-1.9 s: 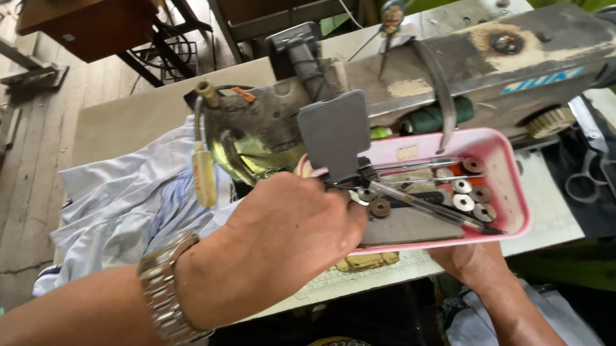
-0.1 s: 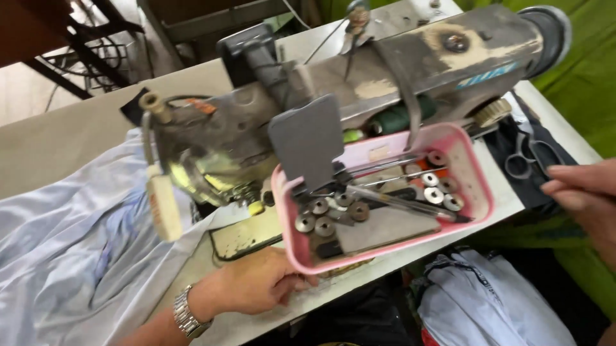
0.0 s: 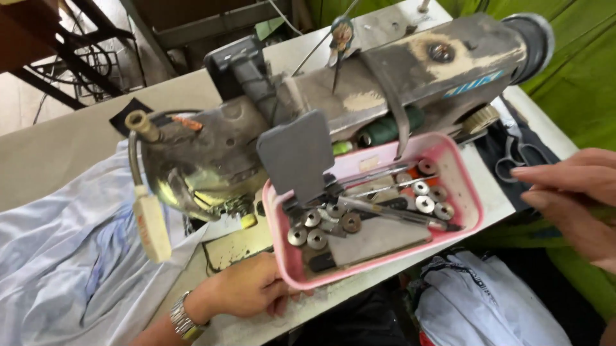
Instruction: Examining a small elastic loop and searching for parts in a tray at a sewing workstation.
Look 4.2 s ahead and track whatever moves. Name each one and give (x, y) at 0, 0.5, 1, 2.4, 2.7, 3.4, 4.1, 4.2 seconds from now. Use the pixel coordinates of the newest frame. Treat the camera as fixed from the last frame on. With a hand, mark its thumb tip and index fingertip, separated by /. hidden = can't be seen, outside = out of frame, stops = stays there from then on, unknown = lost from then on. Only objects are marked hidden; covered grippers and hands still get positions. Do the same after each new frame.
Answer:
metal bobbin with dark green thread: (438, 194) (438, 194) (447, 192) (445, 190) (450, 183) hidden hidden hidden
left hand: (296, 285)/(294, 296) (296, 281)/(307, 299) (299, 282)/(313, 296) (298, 284)/(304, 297) (295, 283)/(305, 297) (293, 293)/(312, 299) (216, 264)/(210, 275) (217, 262)/(212, 271)
right hand: (527, 196)/(518, 172) (442, 181)/(454, 192) (466, 189)/(473, 194) (447, 204)/(440, 188) (463, 188)/(447, 174) (338, 320)/(332, 315) (218, 262)/(213, 255) (219, 261)/(213, 251)

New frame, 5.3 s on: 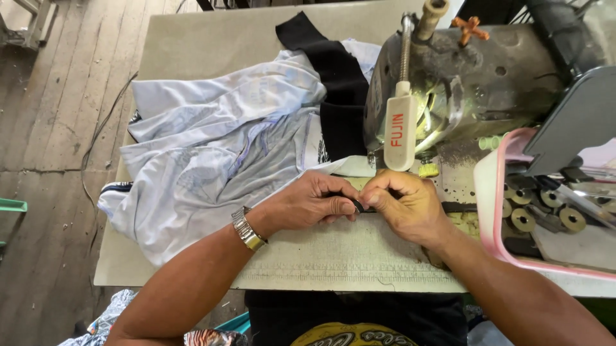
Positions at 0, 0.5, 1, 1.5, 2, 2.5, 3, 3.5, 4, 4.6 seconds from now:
metal bobbin with dark green thread: (359, 205) (353, 193) (353, 194) (354, 191) (352, 186) (353, 190) (349, 190) (362, 178) stops
left hand: (356, 205)/(363, 204) (348, 192)/(362, 188) (356, 202)/(365, 190) (358, 197)/(367, 189) (352, 188)/(361, 166) (352, 194)/(356, 180) (347, 180)/(357, 186) (354, 184)/(357, 176) stops
right hand: (364, 191)/(362, 197) (361, 204)/(363, 189) (360, 201)/(359, 191) (378, 186)/(375, 189) (362, 190)/(356, 184) (373, 190)/(367, 188) (358, 191)/(351, 179) (374, 181)/(368, 170) (372, 186)/(366, 170) (369, 186)/(358, 180)

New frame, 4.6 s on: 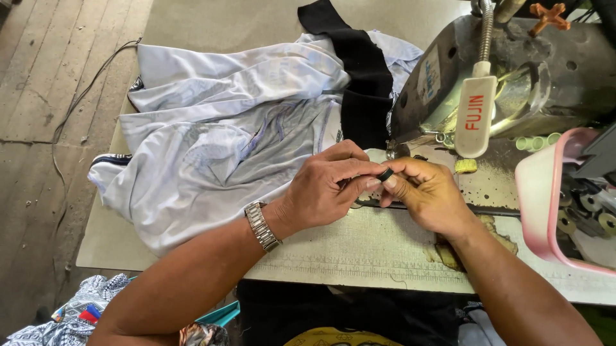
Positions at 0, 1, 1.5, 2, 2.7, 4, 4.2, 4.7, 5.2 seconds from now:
metal bobbin with dark green thread: (385, 175) (379, 167) (378, 171) (418, 174) (416, 166) (400, 163) (400, 166) (399, 173) (395, 171)
left hand: (374, 175)/(384, 170) (363, 166)/(372, 164) (366, 168)/(375, 167) (407, 174)/(431, 164) (405, 168)/(418, 159) (403, 177)/(402, 158) (402, 177)/(402, 162) (398, 178)/(396, 172) (397, 176)/(391, 164)
right hand: (386, 181)/(375, 174) (384, 176)/(375, 166) (378, 180)/(369, 173) (405, 179)/(396, 163) (408, 174)/(386, 177) (406, 175)/(395, 164) (404, 175)/(395, 164) (406, 171)/(401, 174) (405, 177)/(403, 173)

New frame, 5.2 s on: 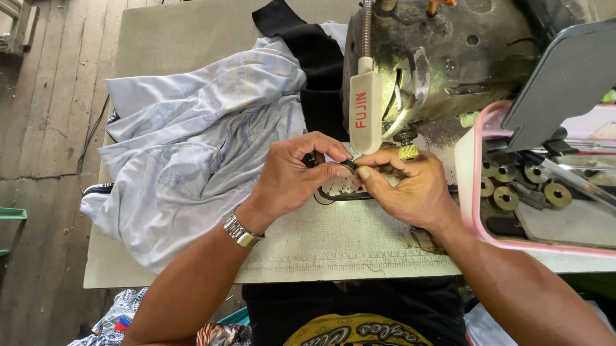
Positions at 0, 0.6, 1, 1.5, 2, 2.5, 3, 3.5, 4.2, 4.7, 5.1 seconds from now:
metal bobbin with dark green thread: (349, 166) (353, 170) (356, 171) (350, 164) (345, 156) (352, 159) (355, 161) (337, 140) (348, 147) (343, 135) (346, 137)
left hand: (351, 171)/(344, 160) (357, 175)/(353, 161) (359, 176)/(357, 162) (349, 169)/(352, 151) (336, 152)/(345, 146) (353, 165)/(357, 146) (344, 161)/(352, 152) (334, 147)/(341, 130) (347, 151)/(349, 130) (335, 139)/(346, 124) (336, 141)/(346, 131)
right hand: (360, 171)/(358, 167) (367, 171)/(367, 172) (369, 165)/(369, 170) (371, 167)/(367, 168) (362, 172)/(361, 161) (367, 161)/(360, 160) (359, 175)/(356, 158) (362, 182)/(353, 163) (352, 188)/(357, 145) (347, 189)/(346, 149) (348, 188)/(346, 152)

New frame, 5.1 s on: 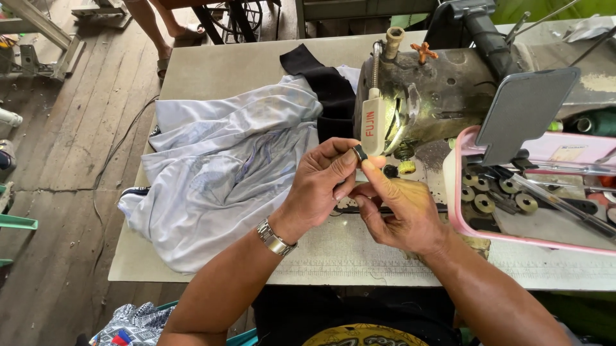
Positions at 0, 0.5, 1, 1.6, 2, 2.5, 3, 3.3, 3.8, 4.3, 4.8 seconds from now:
metal bobbin with dark green thread: (359, 153) (360, 154) (369, 170) (360, 172) (361, 174) (353, 161) (361, 155) (357, 151) (359, 154) (370, 165) (371, 169)
left hand: (351, 156)/(359, 148) (351, 155)/(359, 149) (364, 167)/(366, 157) (357, 175)/(357, 167) (361, 175)/(359, 167) (348, 162)/(360, 150) (353, 155)/(357, 141) (348, 154)/(355, 141) (353, 156)/(360, 146) (356, 164)/(364, 163) (371, 173)/(375, 156)
right hand: (360, 194)/(360, 159) (370, 193)/(369, 164) (373, 181)/(375, 169) (371, 174)/(367, 170) (373, 176)/(372, 175) (373, 179)/(372, 170) (371, 193)/(384, 158) (364, 191)/(369, 161) (364, 192)/(366, 164) (370, 181)/(379, 161) (370, 172)/(374, 160)

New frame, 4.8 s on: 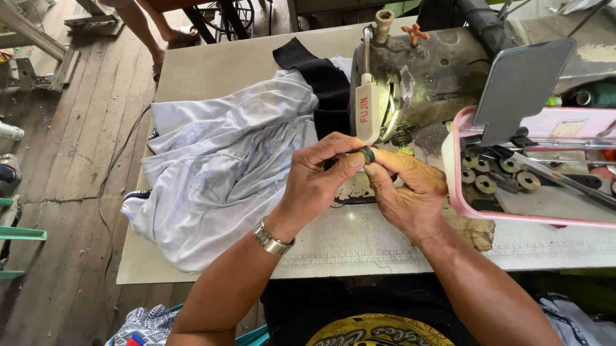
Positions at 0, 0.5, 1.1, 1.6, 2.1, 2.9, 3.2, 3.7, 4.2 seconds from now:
metal bobbin with dark green thread: (367, 155) (367, 156) (362, 156) (368, 154) (369, 156) (359, 157) (350, 152) (360, 153) (363, 149)
left hand: (367, 159)/(370, 142) (360, 161)/(365, 144) (359, 155)/(364, 140) (357, 160)/(368, 157) (358, 161)/(368, 158) (355, 156)/(359, 144) (345, 152)/(351, 138) (348, 153)/(358, 141) (352, 149)/(360, 147)
right hand: (366, 159)/(369, 146) (367, 160)/(373, 151) (365, 161)/(374, 148) (371, 162)/(375, 159) (387, 161)/(381, 175) (372, 170)/(368, 145) (371, 174)/(373, 139) (363, 174)/(364, 140) (366, 172)/(367, 137)

